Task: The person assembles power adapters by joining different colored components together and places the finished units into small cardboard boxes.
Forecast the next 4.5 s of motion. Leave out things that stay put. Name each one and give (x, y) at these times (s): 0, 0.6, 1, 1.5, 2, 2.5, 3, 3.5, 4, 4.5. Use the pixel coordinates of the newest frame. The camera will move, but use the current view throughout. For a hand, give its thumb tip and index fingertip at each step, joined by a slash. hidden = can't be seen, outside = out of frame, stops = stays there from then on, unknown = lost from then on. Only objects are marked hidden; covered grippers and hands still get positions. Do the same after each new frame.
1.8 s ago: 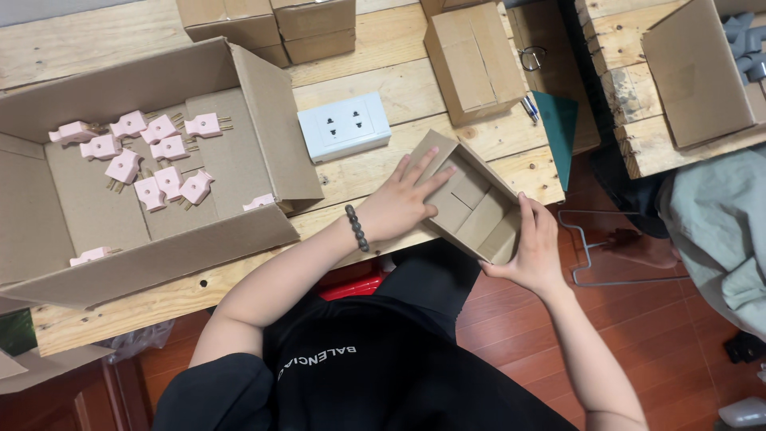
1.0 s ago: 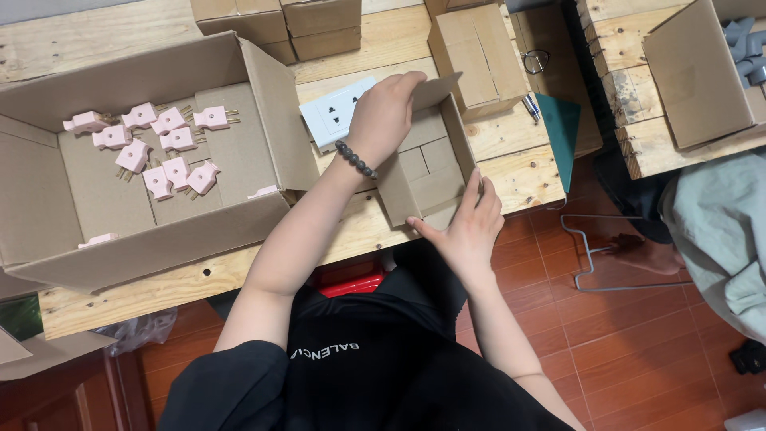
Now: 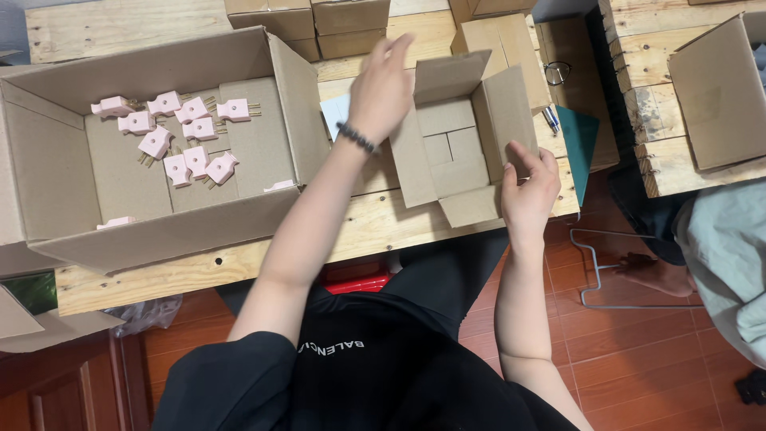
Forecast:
small open cardboard box: (455, 141) (450, 131) (442, 102) stops
pink two-pin plug: (233, 110) (233, 110) (233, 110) (234, 103) (368, 137) (354, 118) (363, 103) (376, 115) (354, 102) (349, 116)
white power socket: (339, 115) (364, 119) (355, 113) stops
left hand: (404, 88)/(413, 45) (354, 141)/(361, 107) (260, 145)/(263, 122) (228, 113)/(223, 107) (345, 153)/(331, 103) (333, 114)/(328, 76) (339, 133)/(322, 70) (364, 123)/(357, 80) (345, 105)/(329, 54) (341, 146)/(320, 81)
right hand: (508, 168)/(508, 145) (497, 154)/(500, 132) (523, 175)/(554, 145) (422, 241)/(419, 237) (374, 147)/(383, 82) (378, 138)/(373, 91) (380, 133)/(388, 76) (370, 119)/(369, 70) (381, 118)/(389, 71) (373, 136)/(378, 98)

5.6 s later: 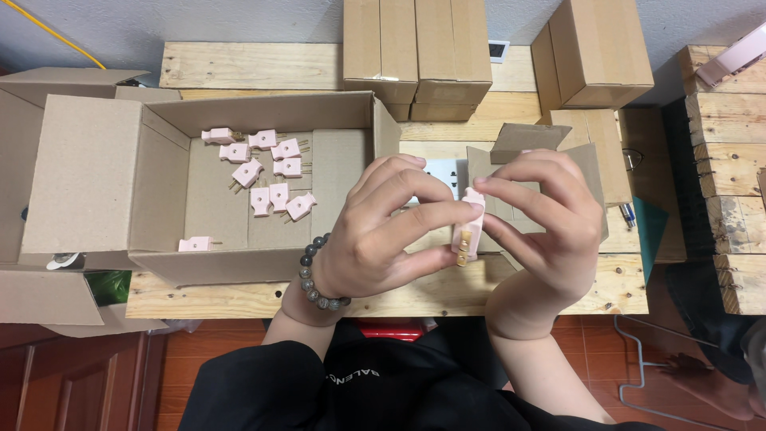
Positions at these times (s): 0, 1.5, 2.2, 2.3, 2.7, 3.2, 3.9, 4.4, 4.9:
pink two-pin plug: (469, 224) (428, 185) (422, 174) (421, 178) (427, 168) (436, 155) (448, 161) (456, 165) (453, 257)
left hand: (469, 242)/(469, 206) (433, 215)/(426, 159) (420, 175)/(415, 162) (416, 170)/(417, 167) (420, 163)/(425, 172) (423, 156)/(447, 160) (452, 161)/(469, 153) (449, 175)/(477, 136) (451, 272)/(472, 248)
right hand: (478, 210)/(479, 182) (461, 247)/(471, 186) (404, 248)/(411, 216) (404, 248)/(410, 216) (403, 248)/(408, 220) (404, 250)/(410, 225) (406, 247)/(411, 219) (406, 249)/(415, 219) (469, 274)/(481, 254)

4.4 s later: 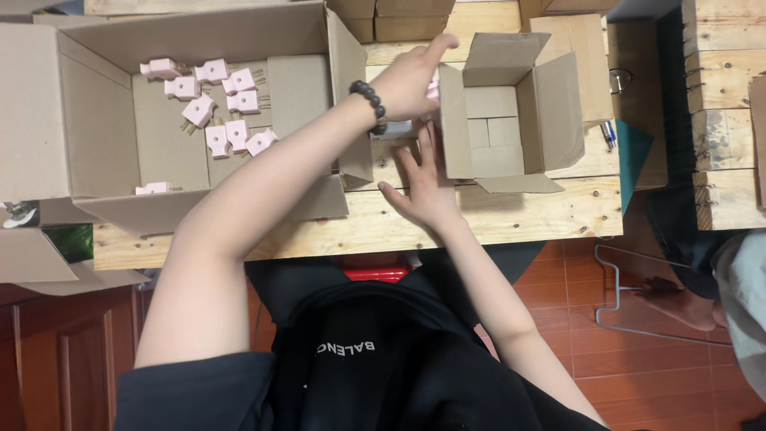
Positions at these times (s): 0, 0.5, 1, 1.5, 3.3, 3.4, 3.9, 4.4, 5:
pink two-pin plug: (432, 90) (425, 186) (496, 103) (476, 92) (464, 99) stops
pink two-pin plug: (261, 142) (261, 142) (261, 142) (261, 142) hidden (284, 131) (427, 186) (427, 117) (431, 119)
left hand: (423, 100)/(452, 51) (420, 198)/(440, 169) (420, 240)/(423, 206) (418, 237)/(425, 219) (266, 143)/(261, 139) (281, 144)/(278, 137) (372, 215)/(379, 172) (399, 152)/(391, 99) (401, 124)/(408, 84)
right hand: (380, 183)/(389, 152) (440, 199)/(452, 177) (495, 120)/(495, 106) (472, 103)/(476, 110) unknown

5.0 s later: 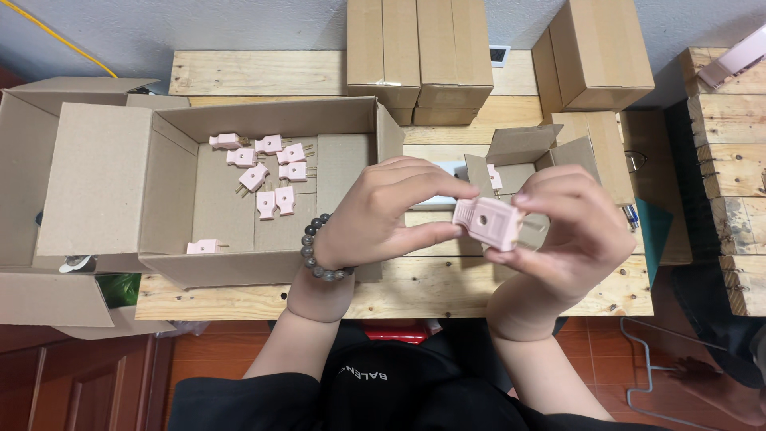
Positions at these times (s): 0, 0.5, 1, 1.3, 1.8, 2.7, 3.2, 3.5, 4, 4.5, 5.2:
pink two-pin plug: (488, 221) (481, 213) (477, 216) (472, 213) (467, 205) (462, 215) (472, 215) (476, 208) (466, 206) (471, 218) (463, 208)
left hand: (462, 224)/(470, 194) (464, 220)/(481, 186) (461, 220)/(467, 188) (457, 232)/(451, 177) (452, 216)/(448, 179) (466, 243)/(454, 190) (453, 239)/(427, 210) (444, 230)/(446, 182) (438, 205)/(437, 194) (466, 230)/(470, 201) (445, 228)/(440, 183)
right hand: (487, 246)/(514, 201) (487, 231)/(506, 186) (489, 233)/(511, 166) (492, 233)/(500, 197) (487, 232)/(497, 200) (454, 203)/(453, 180) (498, 231)/(488, 206) (490, 228)/(503, 192) (480, 224)/(496, 215) (486, 205)/(477, 175) (479, 238)/(490, 184)

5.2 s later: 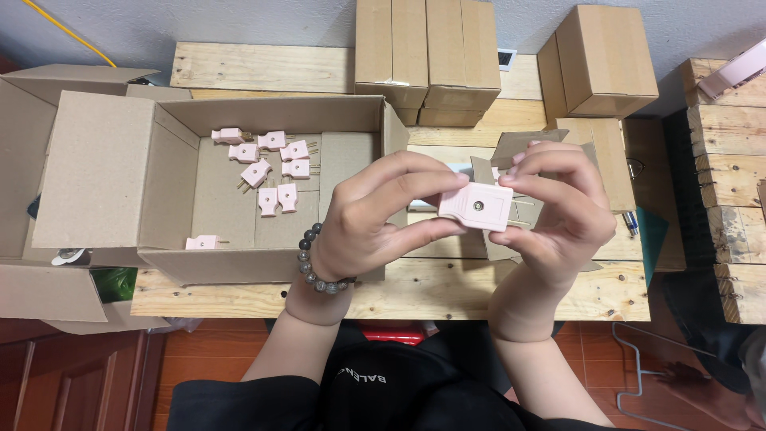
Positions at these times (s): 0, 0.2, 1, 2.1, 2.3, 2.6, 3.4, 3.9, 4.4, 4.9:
pink two-pin plug: (478, 206) (478, 209) hidden (447, 163) (458, 175) (460, 174) (466, 170) (459, 147) (461, 262) (525, 175)
left hand: (461, 226)/(460, 180) (458, 235)/(458, 176) (429, 158)/(432, 171) (443, 171)/(453, 173) (453, 178)/(462, 175) (441, 164)/(454, 167) (456, 179)/(472, 151) (471, 169)/(462, 144) (464, 273)/(482, 241) (432, 306)/(439, 285)
right hand: (494, 237)/(506, 183) (495, 240)/(501, 182) (397, 245)/(428, 197) (402, 249)/(433, 203) (404, 248)/(434, 202) (404, 246)/(433, 201) (405, 243)/(434, 200) (404, 246)/(433, 199) (466, 280)/(479, 258) (524, 179)/(523, 182)

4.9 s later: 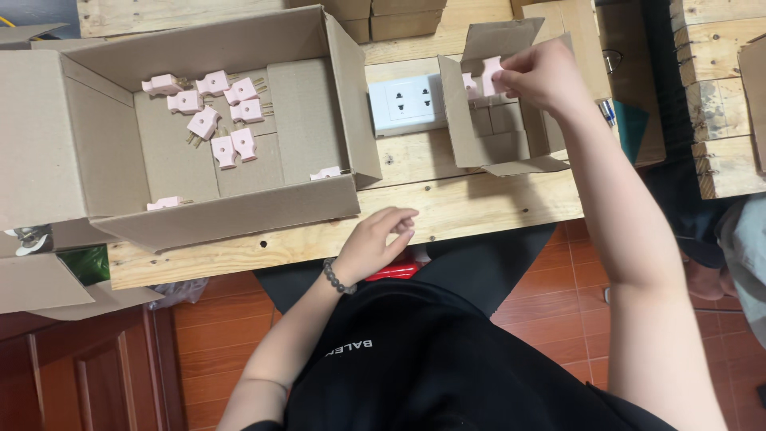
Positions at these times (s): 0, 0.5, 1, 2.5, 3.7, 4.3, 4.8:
pink two-pin plug: (492, 77) (490, 82) (475, 72) stops
pink two-pin plug: (247, 110) (247, 110) (247, 110) (409, 106) (419, 73) (396, 48) (409, 65)
left hand: (411, 230)/(415, 209) (406, 226)/(411, 220) (392, 243)/(398, 236) (366, 128)/(358, 87) (402, 97)/(392, 20) (399, 76)/(389, 14) (405, 100)/(377, 32)
right hand: (490, 81)/(490, 85) (496, 86)/(493, 86) (482, 86)/(489, 78) (453, 168)/(488, 62) (441, 112)/(462, 49) (428, 96)/(438, 12) (441, 89)/(447, 43)

